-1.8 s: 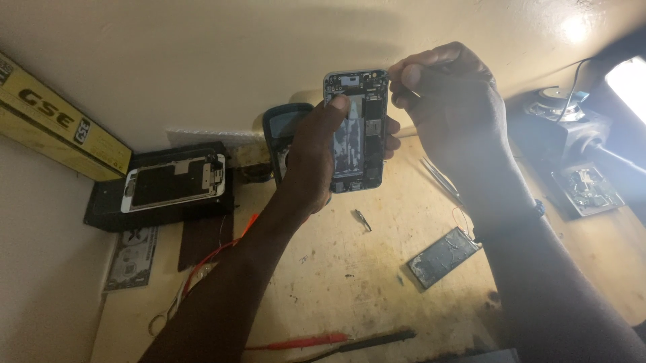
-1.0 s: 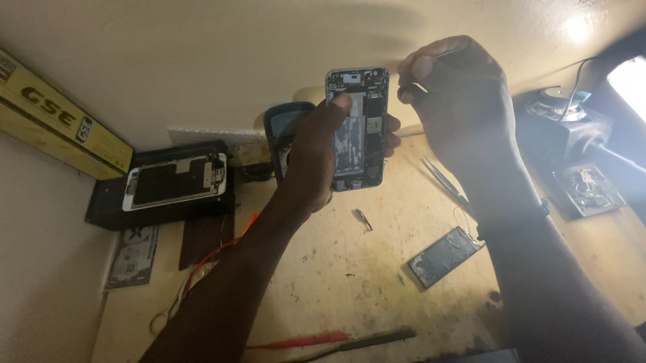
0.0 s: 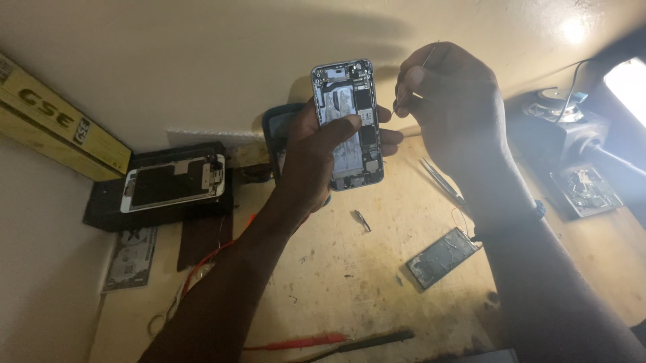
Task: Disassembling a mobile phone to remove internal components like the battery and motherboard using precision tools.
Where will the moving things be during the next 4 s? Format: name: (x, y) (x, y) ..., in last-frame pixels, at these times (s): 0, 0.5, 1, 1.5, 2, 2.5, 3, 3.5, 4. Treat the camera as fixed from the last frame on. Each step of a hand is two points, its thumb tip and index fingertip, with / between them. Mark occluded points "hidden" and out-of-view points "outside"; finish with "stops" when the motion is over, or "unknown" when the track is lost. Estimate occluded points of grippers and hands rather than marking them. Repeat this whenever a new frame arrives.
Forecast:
opened phone chassis: (347, 124) (344, 113) (339, 108) (340, 109) (341, 108) (339, 108) (340, 110) (335, 109) (335, 108)
thin metal needle tool: (415, 73) (422, 60) (415, 59) (420, 61) hidden hidden hidden hidden hidden
left hand: (359, 122)/(369, 93) (357, 113)/(363, 88) (346, 116)/(355, 82) (343, 124)/(357, 80) (343, 124)/(358, 81) (336, 111)/(356, 81) (332, 106)/(357, 79) stops
right hand: (408, 76)/(409, 77) (423, 77)/(397, 67) (406, 66)/(390, 83) (418, 83)/(396, 87) (417, 77)/(394, 78) (411, 93)/(416, 75) (406, 100)/(400, 89) (374, 133)/(369, 140) (369, 132)/(365, 134)

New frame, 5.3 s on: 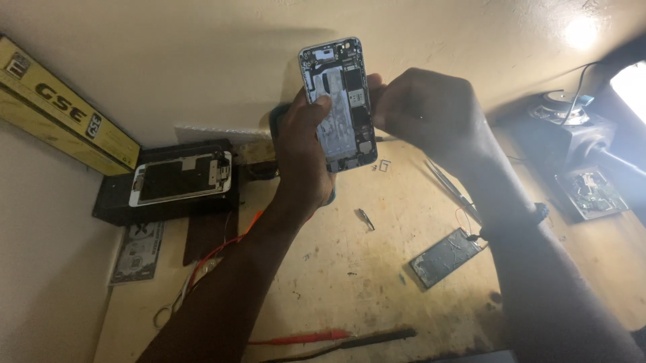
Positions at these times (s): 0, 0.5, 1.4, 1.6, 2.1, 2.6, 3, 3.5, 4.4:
opened phone chassis: (340, 104) (345, 100) (375, 164) (382, 161) (371, 171) (369, 171) (370, 171) (416, 82) (417, 79)
left hand: (328, 101)/(359, 72) (330, 98)/(366, 74) (363, 118)/(371, 85) (371, 120)/(375, 91) (371, 123)/(375, 85) (368, 121)/(374, 81) (368, 119)/(375, 81) (369, 126)/(400, 119) (379, 142)/(400, 131)
right hand: (376, 122)/(382, 112) (391, 148)/(380, 143) (372, 121)/(360, 117) (387, 131)/(373, 131) (386, 135)/(372, 115) (386, 131)/(373, 116) (382, 128)/(366, 110) (456, 62)/(455, 25) (454, 59)/(455, 17)

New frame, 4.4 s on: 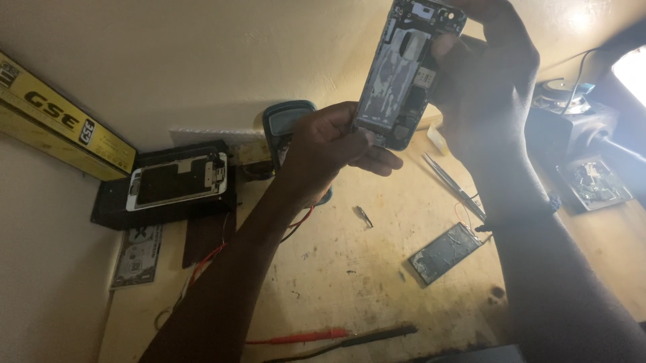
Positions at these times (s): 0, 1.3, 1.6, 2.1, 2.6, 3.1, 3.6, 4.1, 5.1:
opened phone chassis: (408, 73) (402, 61) (361, 34) (361, 38) (351, 46) (357, 49) stops
left hand: (371, 138)/(393, 126) (366, 127)/(395, 117) (351, 118)/(369, 107) (345, 102)/(360, 125) (341, 98)/(336, 133) (341, 99)/(321, 138) (345, 103)/(359, 129) (343, 105)/(360, 116) (342, 106)/(343, 136)
right hand: (445, 51)/(445, 7) (447, 35)/(454, 6) (383, 91)/(373, 97) (366, 106)/(363, 120) (416, 116)/(409, 129) (390, 147)/(395, 143) (416, 69)/(403, 78) (383, 101)/(369, 100) (366, 119)/(381, 109)

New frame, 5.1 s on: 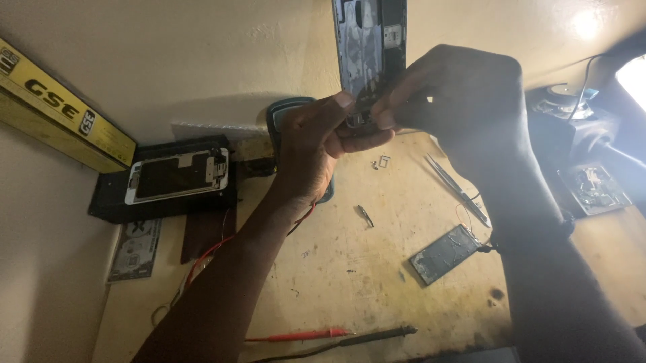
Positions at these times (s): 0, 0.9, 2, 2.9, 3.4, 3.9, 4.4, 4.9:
opened phone chassis: (370, 47) (371, 48) (371, 48) (372, 48) (372, 48) (370, 46) (371, 46) (350, 37)
left hand: (353, 102)/(352, 133) (353, 101)/(371, 123) (352, 102)/(364, 126) (352, 102)/(362, 129) (353, 101)/(366, 126) (353, 99)/(363, 127) (354, 99)/(340, 135) (333, 91)/(326, 135)
right hand: (376, 117)/(392, 107) (380, 112)/(380, 109) (375, 112)/(380, 111) (373, 112)/(379, 106) (372, 115)/(382, 112) (382, 106)/(379, 115) (384, 108)/(387, 107) (408, 127)/(406, 127)

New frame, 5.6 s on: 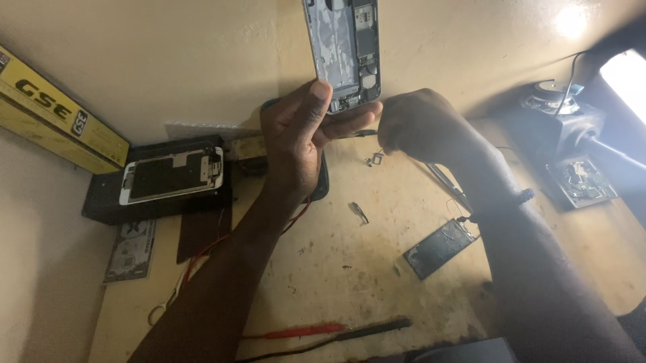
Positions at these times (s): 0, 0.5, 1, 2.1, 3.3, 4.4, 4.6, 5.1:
opened phone chassis: (343, 35) (344, 35) (345, 35) (346, 37) (356, 41) (356, 43) stops
left hand: (323, 84)/(311, 131) (323, 86)/(318, 131) (323, 87)/(322, 132) (323, 88)/(323, 131) (325, 92)/(313, 135) (334, 94)/(358, 63) (330, 93)/(357, 62) (322, 87)/(358, 74)
right hand: (397, 141)/(396, 141) (388, 144)/(377, 156) (392, 136)/(370, 156) (390, 129)/(381, 140) (467, 70)/(475, 52) (396, 70)/(391, 76) (395, 72)/(391, 78) (392, 77)/(388, 83)

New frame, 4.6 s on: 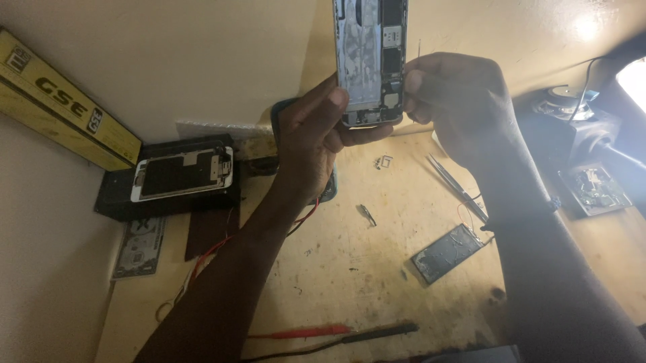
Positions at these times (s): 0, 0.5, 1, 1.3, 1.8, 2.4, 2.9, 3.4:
left hand: (343, 96)/(370, 66) (335, 91)/(370, 78) (336, 93)/(372, 76) (340, 96)/(374, 91) (340, 98)/(371, 83) (342, 97)/(372, 91) stops

